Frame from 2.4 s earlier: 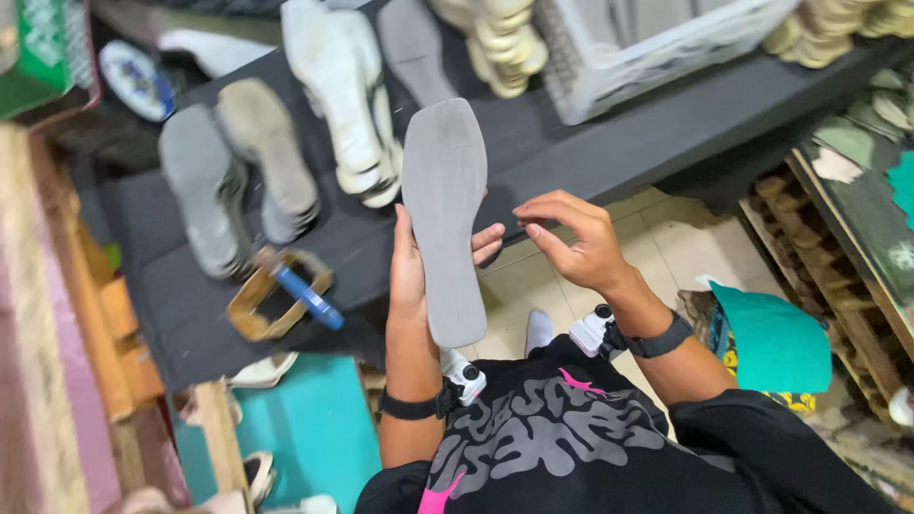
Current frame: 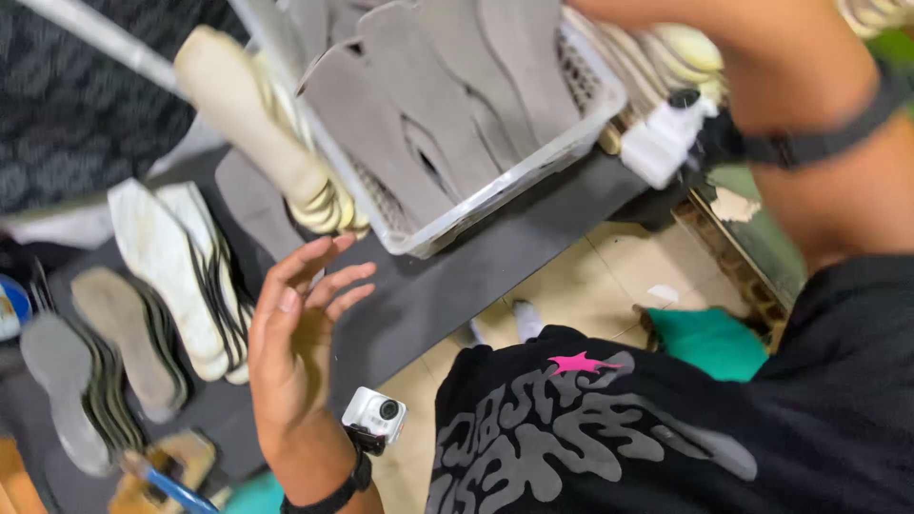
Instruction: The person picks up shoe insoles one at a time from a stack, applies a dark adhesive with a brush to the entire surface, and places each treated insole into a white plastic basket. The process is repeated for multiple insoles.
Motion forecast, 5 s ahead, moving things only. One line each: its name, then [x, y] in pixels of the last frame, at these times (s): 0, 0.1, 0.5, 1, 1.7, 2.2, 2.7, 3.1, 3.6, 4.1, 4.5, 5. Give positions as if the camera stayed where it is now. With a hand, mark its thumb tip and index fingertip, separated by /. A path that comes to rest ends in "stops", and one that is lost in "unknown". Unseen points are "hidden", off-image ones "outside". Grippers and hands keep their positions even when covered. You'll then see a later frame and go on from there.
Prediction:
gray insole with a dark line: [263, 211] [263, 211] [263, 211] [263, 211] [277, 214] [171, 406] outside outside outside outside outside outside
blue-handled brush: [171, 488] [171, 488] [171, 488] [171, 488] [171, 488] [171, 488] [171, 488] [231, 430] [216, 417] [234, 428] [239, 429] [231, 423]
left hand: [288, 290]/[322, 245] [244, 330]/[280, 282] outside/[93, 481] outside outside outside outside outside outside outside outside outside

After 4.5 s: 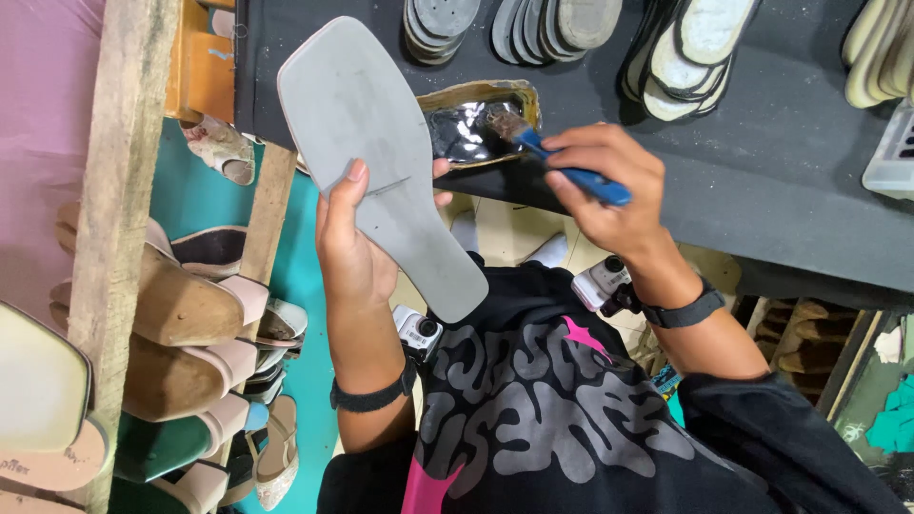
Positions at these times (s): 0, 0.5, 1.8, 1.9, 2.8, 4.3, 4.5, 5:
gray insole with a dark line: [378, 168] [407, 168] [555, 167] [548, 164] [531, 177] [542, 160] [553, 156] [534, 124]
blue-handled brush: [557, 157] [587, 150] [753, 172] [716, 206] [652, 244] [661, 254] [671, 234] [637, 301]
left hand: [355, 163]/[388, 128] [381, 158]/[426, 130] [545, 133]/[597, 132] [527, 130]/[583, 123] [501, 120]/[586, 100] [517, 81]/[613, 88] [521, 78]/[623, 87] [512, 49]/[608, 63]
right hand: [550, 172]/[558, 157] [593, 168]/[586, 158] [775, 198]/[808, 190] [734, 227]/[769, 221] [661, 268]/[690, 263] [668, 285]/[679, 280] [676, 257]/[691, 249] [645, 327]/[646, 316]

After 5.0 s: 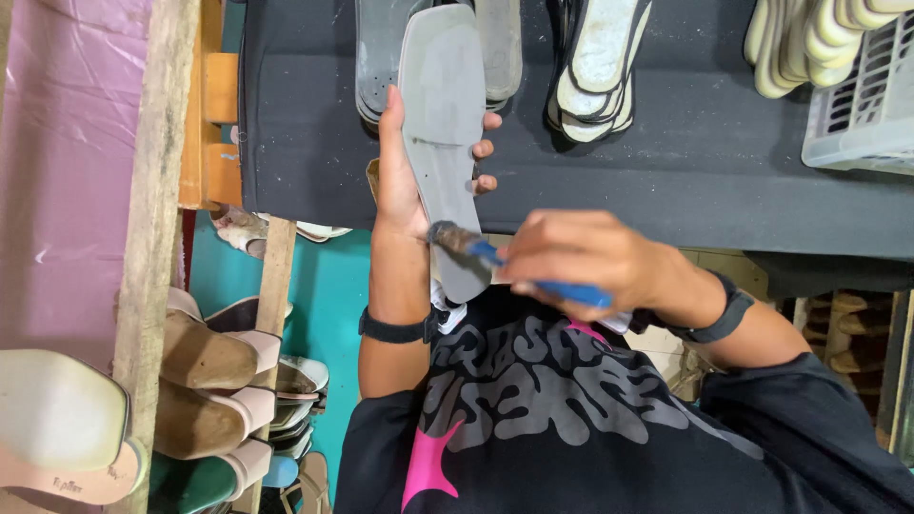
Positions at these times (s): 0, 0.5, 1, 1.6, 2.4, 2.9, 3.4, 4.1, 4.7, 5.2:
gray insole with a dark line: [444, 150] [437, 114] [459, 94] [457, 97] [431, 102] [425, 102] [408, 96] [420, 95] [414, 98] [456, 121]
blue-handled brush: [520, 266] [493, 262] [494, 240] [498, 249] [578, 246] [508, 291] [542, 278] [520, 287] [517, 292] [585, 242]
left hand: [381, 92]/[472, 89] [373, 43]/[466, 44] [413, 26]/[509, 43] [403, 33]/[505, 50] [366, 44]/[479, 40] [357, 46]/[466, 38] [321, 49]/[435, 19] [335, 46]/[444, 16] [326, 51]/[438, 12] [382, 62]/[501, 48]
right hand: [521, 283]/[509, 269] [489, 275]/[488, 260] [494, 253]/[494, 243] [495, 270]/[494, 253] [562, 258]/[563, 247] [503, 303]/[500, 294] [529, 292]/[531, 284] [517, 288]/[517, 282] [515, 296]/[513, 288] [574, 247]/[575, 237]

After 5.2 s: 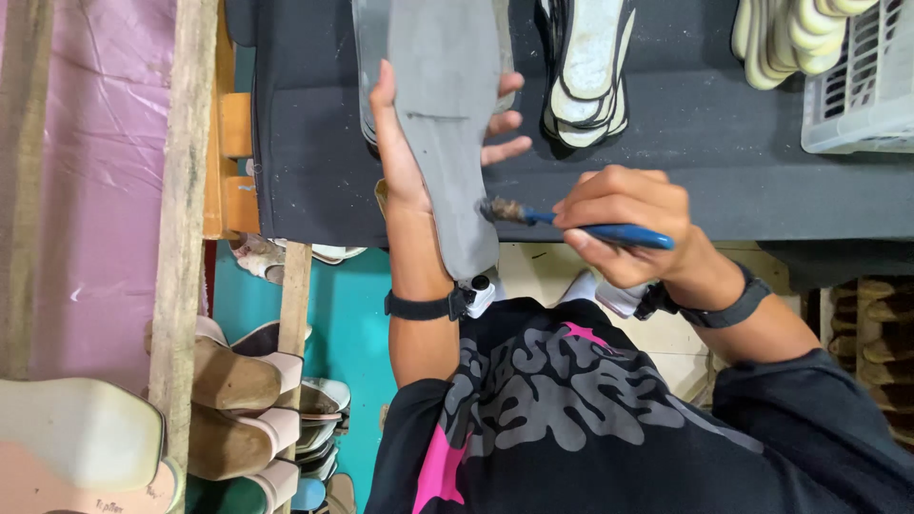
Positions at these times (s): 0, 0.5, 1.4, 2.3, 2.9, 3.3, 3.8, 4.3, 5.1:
gray insole with a dark line: [446, 123] [447, 144] [443, 164] [381, 182] [434, 175] [500, 179] [607, 168] [684, 173] [680, 182]
blue-handled brush: [577, 224] [524, 243] [523, 284] [458, 340] [501, 348] [608, 290] [744, 331] [811, 324] [825, 326]
left hand: [372, 73]/[483, 51] [379, 90]/[486, 74] [380, 114]/[482, 98] [309, 152]/[414, 119] [370, 131]/[474, 110] [437, 135]/[540, 106] [558, 125]/[650, 92] [652, 131]/[720, 96] [653, 142]/[707, 113]
right hand: [567, 230]/[566, 220] [529, 262]/[521, 247] [520, 298]/[517, 287] [460, 348]/[452, 340] [497, 356]/[493, 345] [595, 307]/[599, 299] [727, 336]/[740, 327] [797, 334]/[813, 325] [816, 339]/[820, 330]

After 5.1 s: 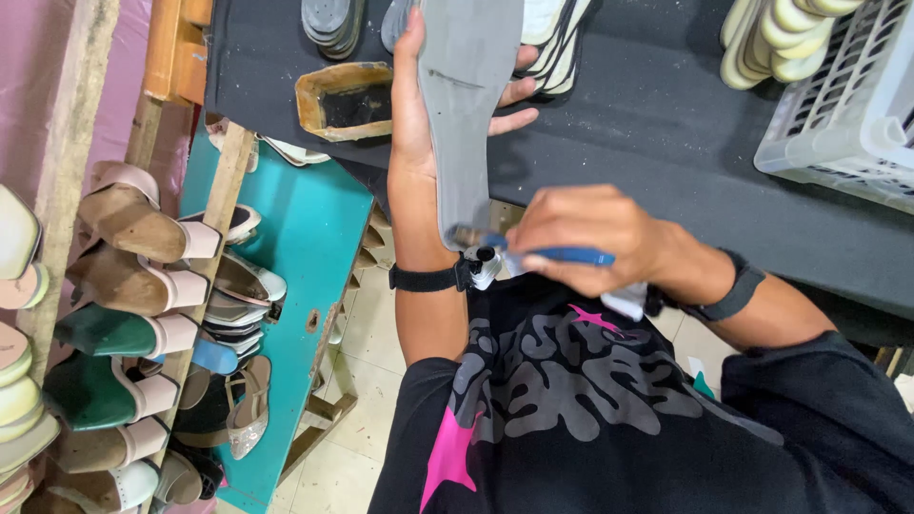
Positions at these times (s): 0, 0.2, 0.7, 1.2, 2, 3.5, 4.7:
gray insole with a dark line: [464, 89] [470, 89] [457, 84] [317, 42] [112, 33] [152, 53] [211, 76]
blue-handled brush: [530, 247] [541, 190] [540, 194] [332, 115] [251, 20] [268, 58] [160, 16]
left hand: [406, 21]/[509, 24] [409, 22]/[514, 28] [397, 14]/[508, 25] outside outside outside [142, 5]/[244, 28]
right hand: [523, 261]/[518, 248] [523, 213]/[526, 197] [523, 207]/[526, 194] [331, 129]/[321, 111] [246, 30]/[241, 17] [268, 66]/[258, 49] [177, 64]/[139, 30]

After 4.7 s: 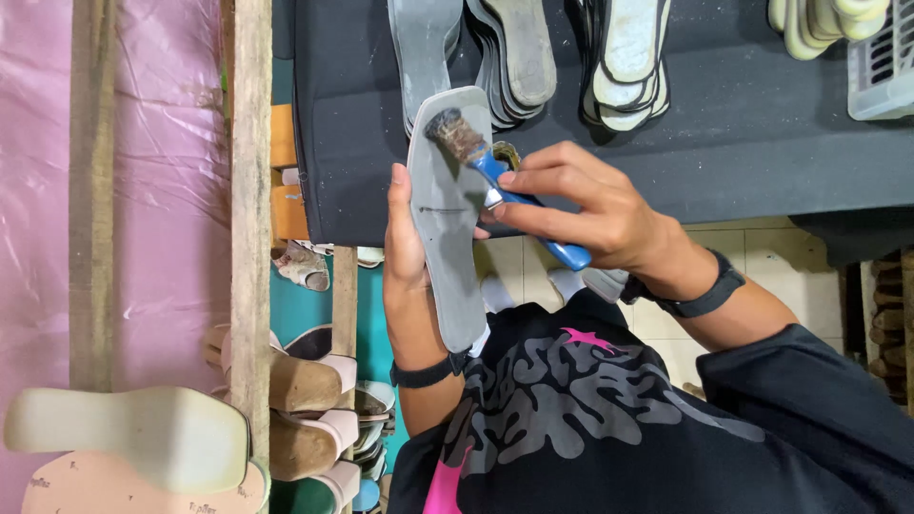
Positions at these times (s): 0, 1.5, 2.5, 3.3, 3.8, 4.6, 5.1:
gray insole with a dark line: [450, 214] [439, 227] [546, 220] [657, 189] [700, 196] [774, 219] [759, 216]
blue-handled brush: [507, 190] [526, 195] [691, 220] [850, 187] [870, 263] outside [913, 261]
left hand: [389, 170]/[463, 159] [384, 180]/[456, 182] [502, 169]/[559, 177] [628, 137]/[668, 132] [676, 150]/[702, 140] [757, 176]/[766, 171] [751, 166]/[759, 167]
right hand: [515, 228]/[501, 210] [537, 217]/[517, 212] [675, 233]/[686, 221] [816, 211]/[840, 198] [854, 276]/[870, 264] outside [904, 269]/outside

